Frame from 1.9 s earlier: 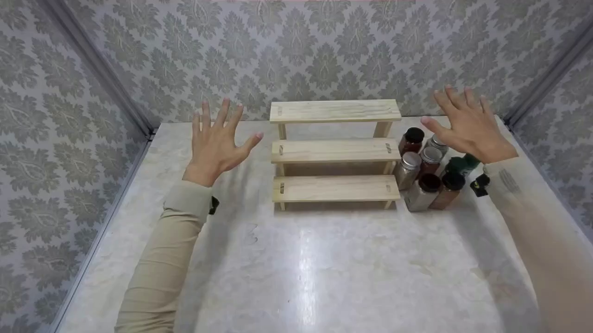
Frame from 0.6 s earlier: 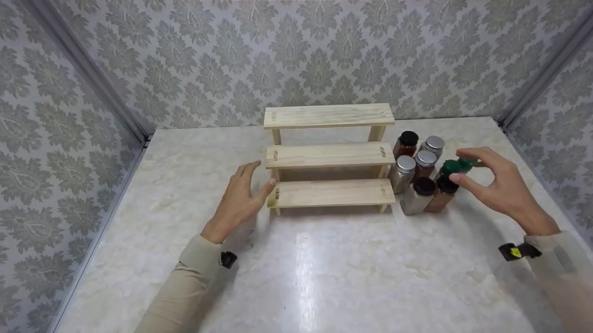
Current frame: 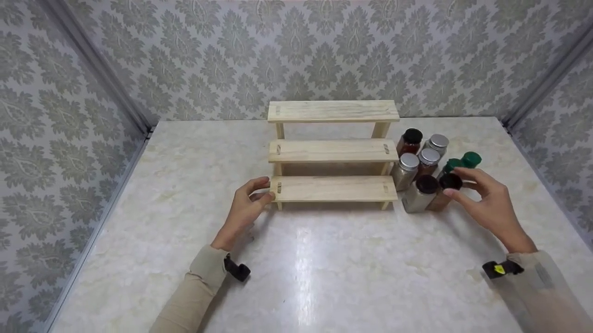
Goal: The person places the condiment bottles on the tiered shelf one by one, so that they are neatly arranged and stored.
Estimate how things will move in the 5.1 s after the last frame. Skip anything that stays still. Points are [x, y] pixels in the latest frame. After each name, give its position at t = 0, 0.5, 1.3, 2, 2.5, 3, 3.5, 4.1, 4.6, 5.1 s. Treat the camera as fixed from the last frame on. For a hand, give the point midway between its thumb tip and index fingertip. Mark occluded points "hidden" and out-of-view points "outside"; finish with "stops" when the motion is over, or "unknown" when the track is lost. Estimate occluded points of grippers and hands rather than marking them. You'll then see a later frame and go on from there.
black-capped jar of orange-brown spice: [445, 192] [445, 192] [461, 161] [398, 111] [354, 90] [319, 84] [301, 86] [291, 91] stops
right hand: [444, 180] [443, 181] [463, 145] [397, 93] [349, 72] [311, 65] [291, 67] [282, 73] [293, 71] [338, 83]

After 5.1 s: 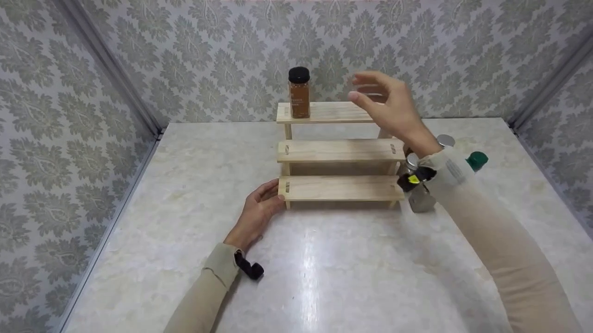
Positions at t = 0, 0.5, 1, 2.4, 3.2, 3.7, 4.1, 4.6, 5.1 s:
black-capped jar of grey spice: [423, 198] [423, 198] [423, 198] [422, 192] [428, 175] [410, 147] [387, 125] [358, 97] [336, 85]
right hand: [347, 85] [394, 111] [413, 150] [424, 182] [432, 159] [413, 129] [386, 106] [351, 78] [326, 68]

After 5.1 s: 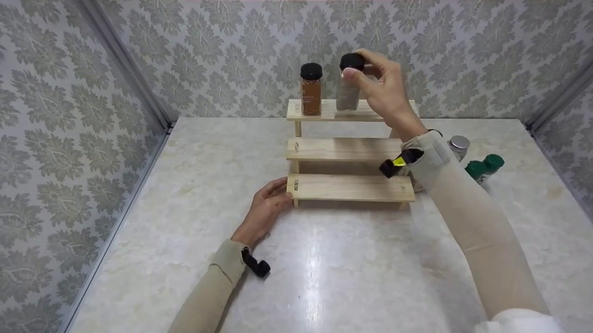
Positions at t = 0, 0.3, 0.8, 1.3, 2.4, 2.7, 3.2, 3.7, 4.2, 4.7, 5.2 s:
black-capped jar of grey spice: [349, 83] [341, 85] [339, 89] stops
green-capped bottle of green herbs: [490, 166] [490, 166] [490, 166] [490, 166] [490, 166] [490, 166] [490, 166] [490, 166] [489, 167] [494, 164] [507, 153]
right hand: [339, 64] [330, 63] [328, 70] [332, 68] [444, 88] [471, 104] [484, 137] [484, 154] [483, 159] [492, 152] [506, 137]

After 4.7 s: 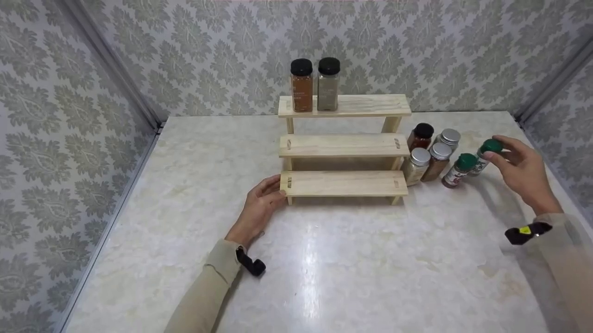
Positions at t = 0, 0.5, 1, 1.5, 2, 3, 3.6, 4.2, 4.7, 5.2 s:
green-capped bottle of green herbs: [485, 156] [496, 144] [489, 118] [451, 99] [412, 84] [363, 83] [358, 85] stops
right hand: [482, 144] [495, 129] [488, 102] [449, 82] [409, 67] [359, 63] [351, 67] [368, 64] [415, 84] [445, 113]

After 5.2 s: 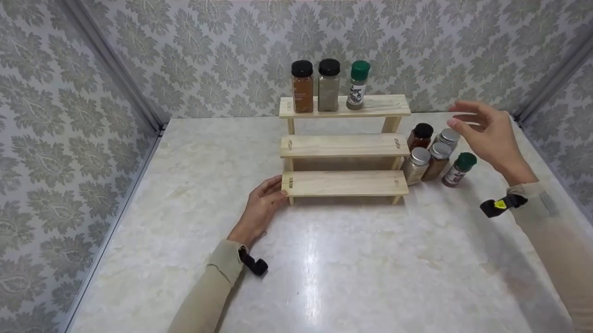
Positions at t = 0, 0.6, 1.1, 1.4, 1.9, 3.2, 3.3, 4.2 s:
green-capped bottle of red spice: [459, 169] [459, 169] [458, 169] [458, 169] [461, 164] [450, 110] [447, 107] [400, 88]
right hand: [444, 112] [455, 146] [455, 155] [456, 159] [460, 155] [451, 95] [445, 92] [396, 73]

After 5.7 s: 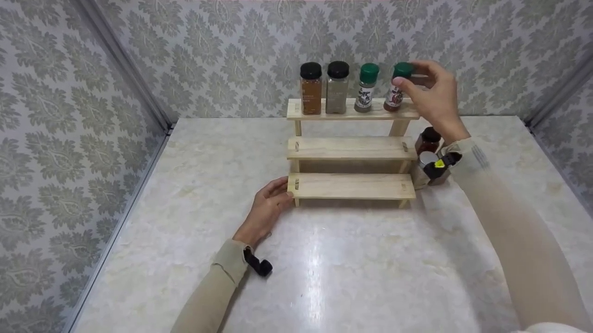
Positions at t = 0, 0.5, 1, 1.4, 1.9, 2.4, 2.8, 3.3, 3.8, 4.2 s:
silver-capped jar of brown spice: [445, 166] [445, 166] [445, 166] [445, 166] [445, 166] [445, 166] [445, 167] [447, 166] [460, 151] [460, 134]
right hand: [395, 71] [427, 85] [444, 119] [447, 138] [443, 148] [442, 151] [442, 156] [446, 153] [460, 136] [462, 117]

